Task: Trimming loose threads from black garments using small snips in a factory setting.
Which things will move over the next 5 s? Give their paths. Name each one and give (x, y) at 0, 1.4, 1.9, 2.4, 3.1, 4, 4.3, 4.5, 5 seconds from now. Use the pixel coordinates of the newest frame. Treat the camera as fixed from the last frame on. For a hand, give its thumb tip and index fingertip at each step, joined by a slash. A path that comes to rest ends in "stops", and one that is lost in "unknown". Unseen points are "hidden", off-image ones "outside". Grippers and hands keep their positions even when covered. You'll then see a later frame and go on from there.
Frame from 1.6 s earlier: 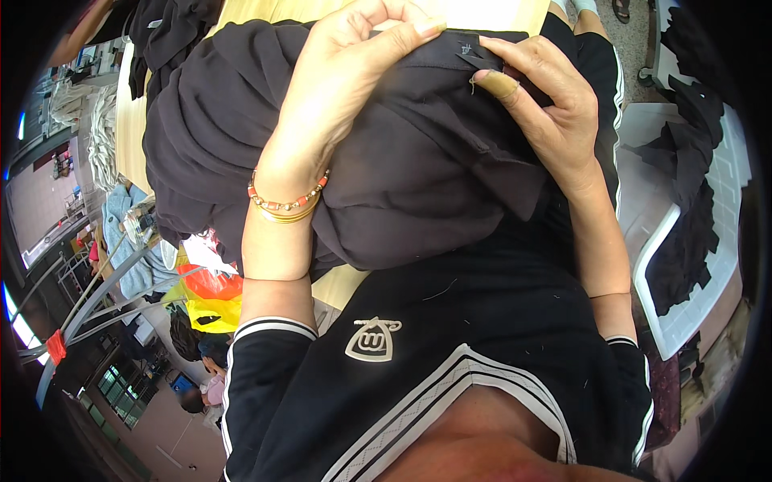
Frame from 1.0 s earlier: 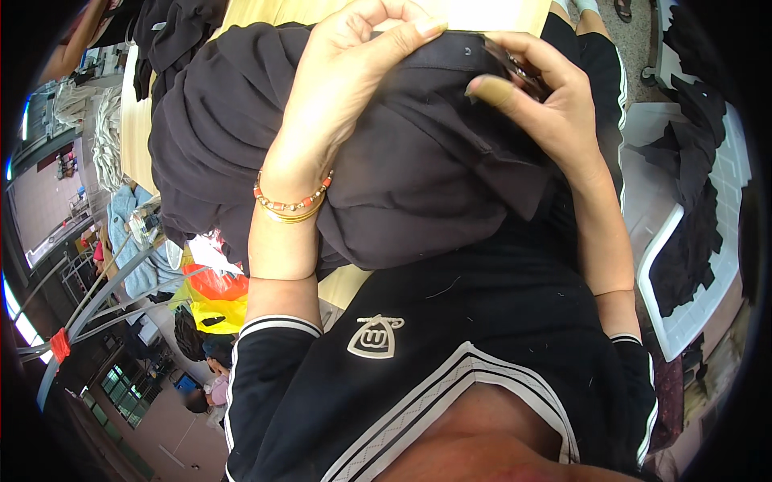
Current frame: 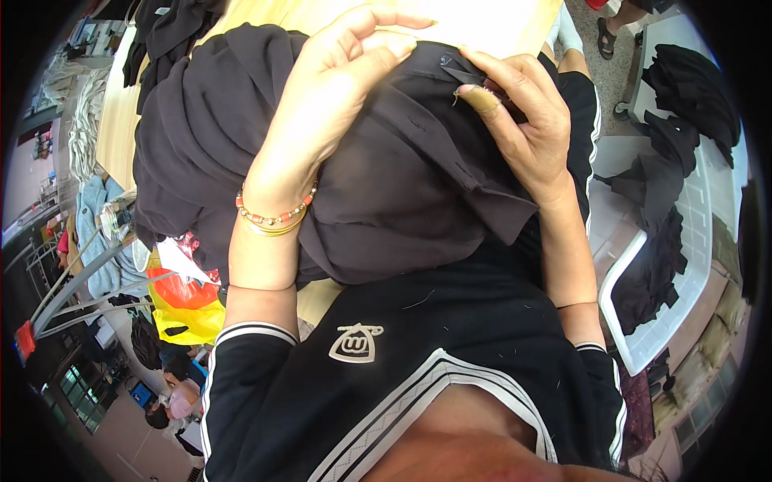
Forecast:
small metal thread snips: (480, 81) (567, 144) (631, 150) (581, 146) (584, 191) (513, 130) (524, 149) (530, 168) (527, 166)
black buttoned garment: (386, 163) (410, 163) (317, 42) outside (315, 26) (315, 26) hidden hidden hidden
black buttoned garment: hidden hidden hidden (379, 156) (408, 181) (386, 194) (400, 215) (401, 227) (397, 232)
left hand: (407, 45)/(424, 23) (382, 59)/(398, 60) unknown
right hand: (461, 95)/(468, 53) (570, 126)/(578, 108) (612, 131)/(633, 102) (550, 133)/(555, 102) (552, 205)/(554, 193) (481, 138)/(480, 87) (498, 151)/(491, 129) (502, 162)/(499, 143) (501, 167)/(498, 142)

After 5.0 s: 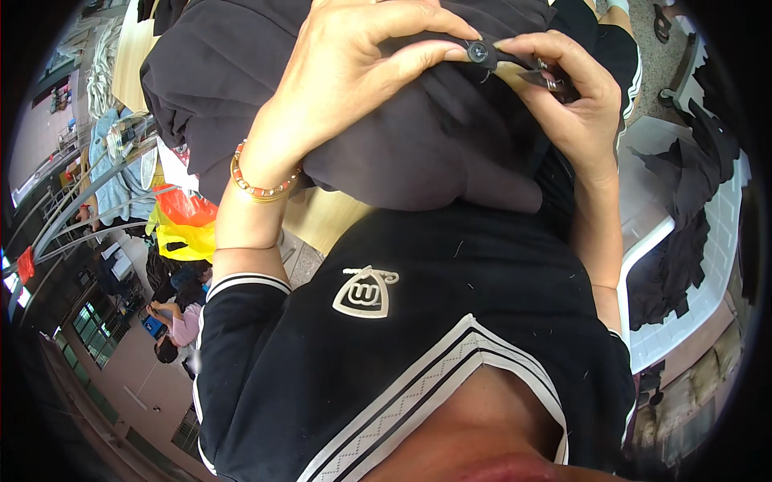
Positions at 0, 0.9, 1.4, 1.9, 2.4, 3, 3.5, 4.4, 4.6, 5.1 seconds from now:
small metal thread snips: (545, 78) (509, 62) (493, 58) (525, 41) (526, 58) (531, 58) (533, 57) (535, 59) (524, 76) (528, 44)
black buttoned garment: (386, 130) (386, 125) (387, 122) (392, 113) (402, 117) (409, 120) (426, 125) (426, 120) (431, 125) (427, 127)
right hand: (515, 77)/(510, 45) (508, 71)/(492, 26) (488, 78)/(479, 31) (506, 63)/(507, 18) (493, 63)/(499, 39) (495, 62)/(501, 40) (496, 61)/(499, 43) (504, 55)/(509, 36) (509, 62)/(507, 41) (507, 62)/(508, 18)

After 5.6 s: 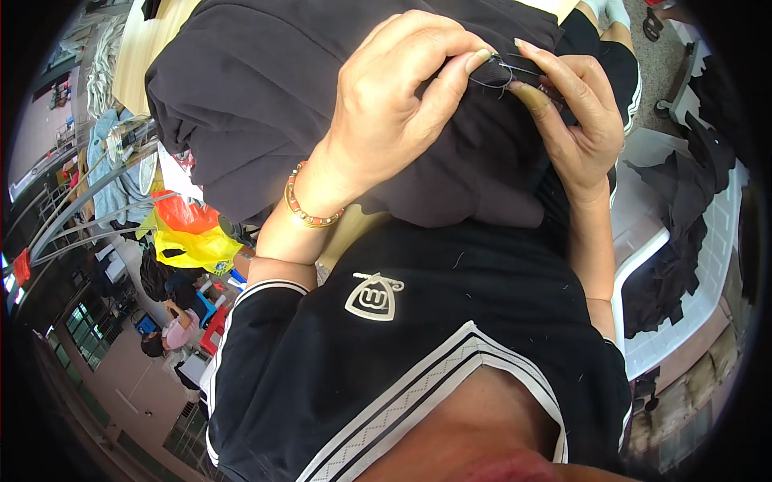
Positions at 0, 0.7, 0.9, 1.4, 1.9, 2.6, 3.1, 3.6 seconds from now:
small metal thread snips: (534, 75) (519, 71) (515, 69) (531, 47) (515, 52) (531, 55) (641, 77) (525, 32)
black buttoned garment: (440, 151) (433, 153) (426, 153) (425, 136) (413, 123) (413, 125) (413, 105) (408, 104)
left hand: (471, 58)/(477, 47) (478, 62)/(484, 52) (477, 60)/(482, 51) (489, 55)/(488, 32) (488, 16)/(487, 22) (496, 17)/(496, 31) (467, 9)/(486, 3) (463, 6)/(483, 2)
right hand: (513, 91)/(522, 47) (518, 84)/(519, 54) (517, 83)/(517, 53) (526, 60)/(530, 23) (510, 66)/(516, 24) (508, 62)/(509, 29) (609, 60)/(613, 50) (511, 51)/(518, 4)

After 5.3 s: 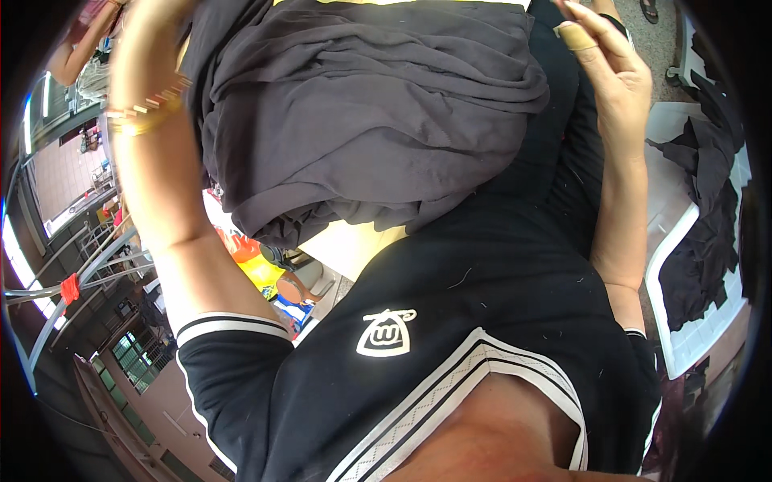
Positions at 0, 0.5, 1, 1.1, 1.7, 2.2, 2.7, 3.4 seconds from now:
small metal thread snips: (581, 24) (576, 48) (547, 69) (526, 98) (553, 68) (524, 56) (518, 50) (563, 57)
black buttoned garment: (386, 120) (407, 119) (389, 121) (394, 128) (409, 129) (414, 130) stops
right hand: (594, 49)/(592, 23) (553, 53)/(547, 26) (523, 91)/(503, 58) (494, 123)/(473, 80) (528, 80)/(524, 48) (513, 68)/(511, 30) (512, 66)/(510, 34) (526, 55)/(529, 47)

